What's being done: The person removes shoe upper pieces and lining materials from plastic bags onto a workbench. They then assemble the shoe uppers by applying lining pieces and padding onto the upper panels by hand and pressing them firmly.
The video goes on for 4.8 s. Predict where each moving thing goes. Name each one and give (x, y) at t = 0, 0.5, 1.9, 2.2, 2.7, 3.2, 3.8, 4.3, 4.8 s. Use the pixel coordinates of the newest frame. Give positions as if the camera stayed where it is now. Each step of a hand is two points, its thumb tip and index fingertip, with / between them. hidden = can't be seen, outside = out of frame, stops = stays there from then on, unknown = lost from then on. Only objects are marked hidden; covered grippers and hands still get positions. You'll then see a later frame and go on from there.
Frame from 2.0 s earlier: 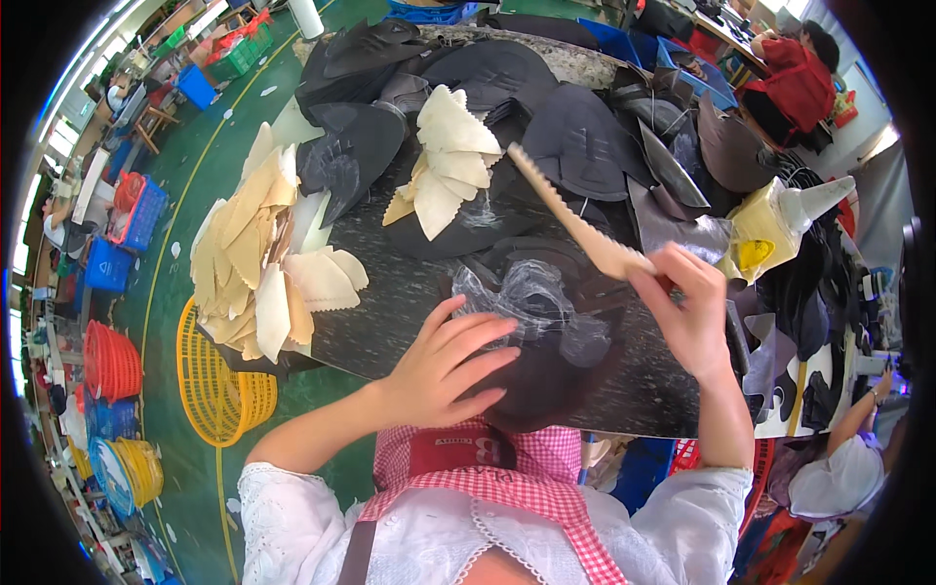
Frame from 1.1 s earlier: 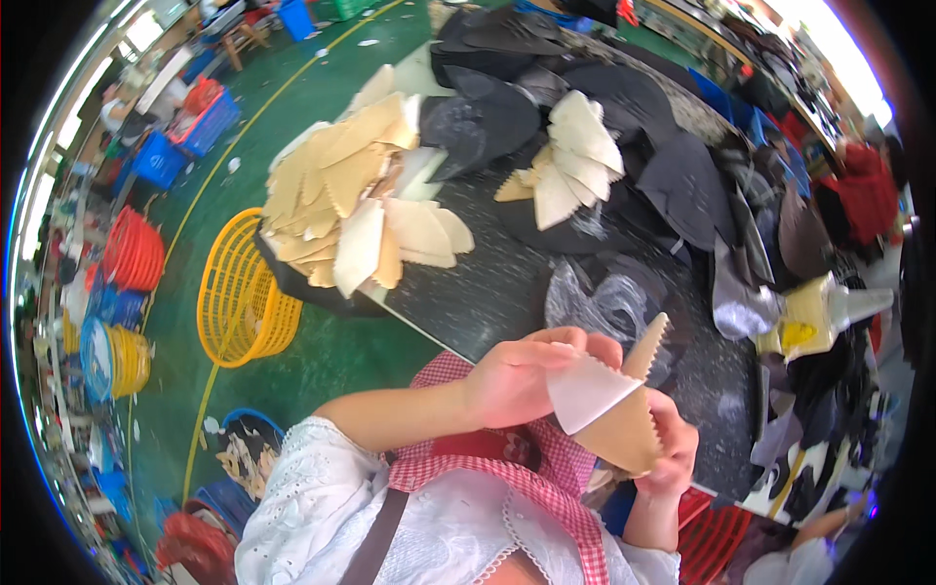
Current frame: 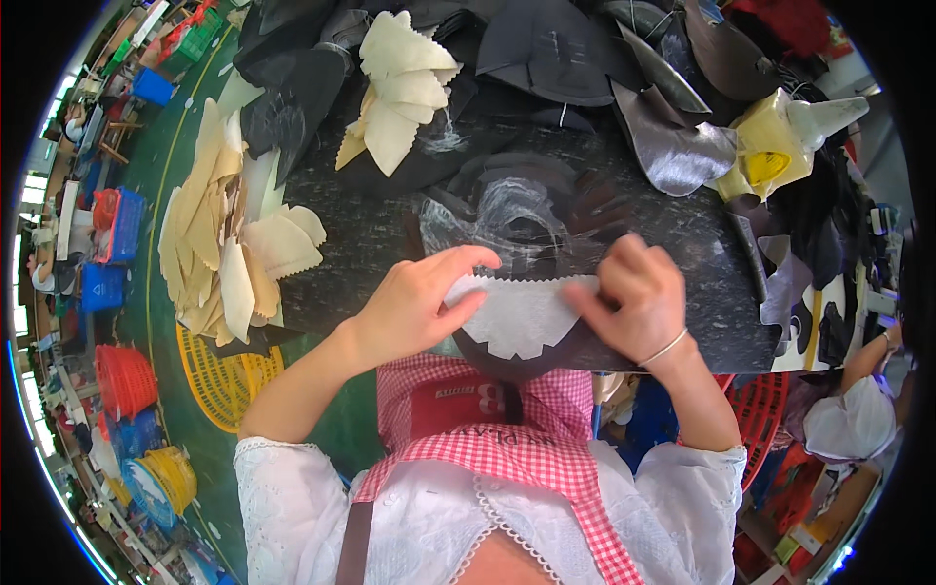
brown leather lining piece: (661, 70) (661, 70) (643, 237) (626, 246) (635, 264) (575, 269) (616, 164) (417, 232) (482, 392)
clear plastic backing film: hidden hidden hidden hidden hidden (556, 287) (619, 302) (653, 311) hidden
left hand: (478, 299)/(490, 260) (457, 299)/(474, 286) (558, 295)/(600, 259) (558, 298)/(584, 274) (556, 254)/(568, 192) (532, 231)/(550, 156) (600, 208)/(603, 188) (375, 151)/(420, 149) (419, 455)/(461, 370)
right hand: (588, 287)/(607, 289) (682, 153)/(679, 130) (565, 326)/(592, 298) (581, 308)/(588, 297) (583, 287)/(575, 273) (614, 257)/(616, 284) (624, 202)/(623, 184) (703, 338)/(695, 321) (536, 364)/(468, 327)

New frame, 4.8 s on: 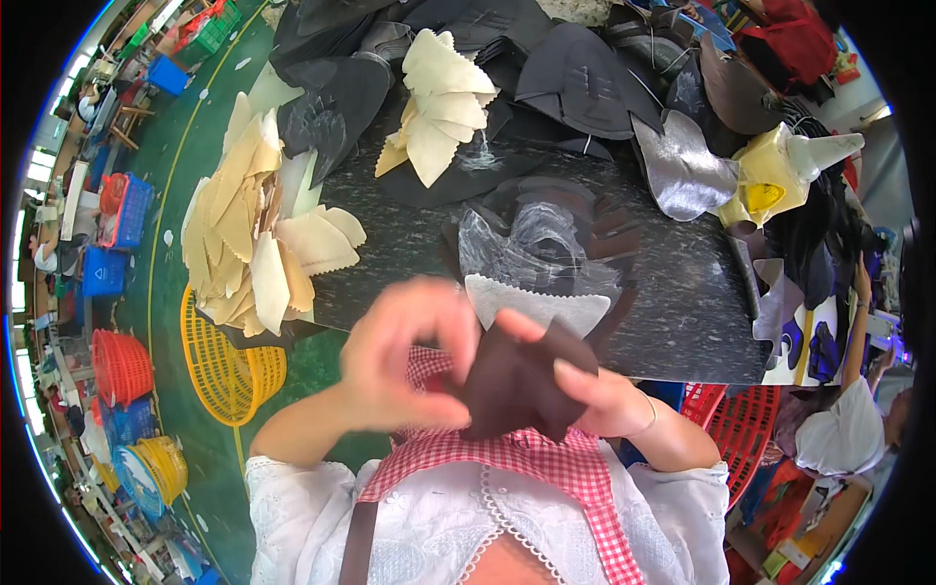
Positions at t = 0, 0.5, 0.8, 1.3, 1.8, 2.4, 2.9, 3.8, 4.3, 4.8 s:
brown leather lining piece: (524, 380) (538, 342) (545, 300) (546, 302) (523, 310) (540, 295) (594, 342) hidden hidden hidden
stack of dark shoe uppers: (544, 252) (544, 252) (544, 252) (544, 252) (544, 252) (544, 252) (617, 306) hidden hidden hidden
cream serrated lining piece: hidden hidden hidden hidden hidden hidden hidden (551, 212) (358, 153) (498, 209)
black glued shoe upper panel: (456, 173) (456, 173) (456, 173) (456, 173) (456, 173) (456, 173) (456, 173) (544, 263) (549, 273) (566, 254)
tan backing paper scraps: (390, 155) (390, 155) (390, 155) (390, 155) (390, 155) (390, 155) (425, 163) (493, 183) (337, 228) (336, 196)
left hand: (459, 440)/(495, 366) (500, 353)/(529, 294) (506, 287)/(526, 254) (514, 273)/(546, 233) (491, 257)/(509, 205) (483, 352)/(513, 283) (498, 326)/(520, 307) (518, 259)/(530, 198) (344, 202)/(334, 165) (473, 262)/(449, 226)
right hand: (563, 360)/(497, 328) (630, 344)/(589, 307) (604, 301)/(610, 267) (607, 296)/(614, 265) (542, 319)/(520, 276) (570, 269)/(574, 204) (642, 348)/(656, 303) (577, 322)/(560, 296) (620, 320)/(605, 298) (517, 320)/(495, 307)

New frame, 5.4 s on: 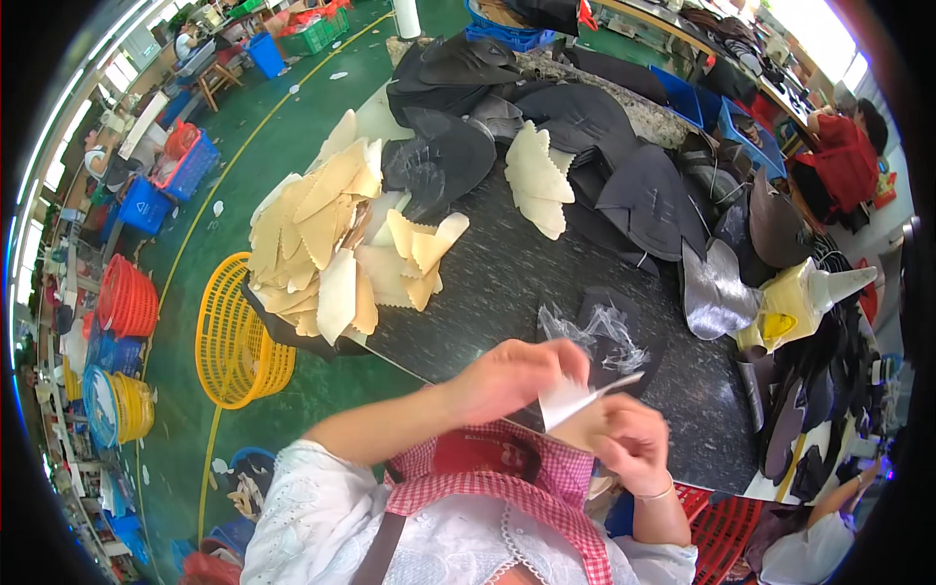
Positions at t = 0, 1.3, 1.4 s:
cream serrated lining piece: (579, 404) (582, 384) (576, 383)
left hand: (550, 384)/(554, 395) (552, 365)/(573, 343) (542, 354)/(558, 332)
right hand: (595, 441)/(601, 446) (567, 452)/(585, 404) (584, 439)/(604, 394)

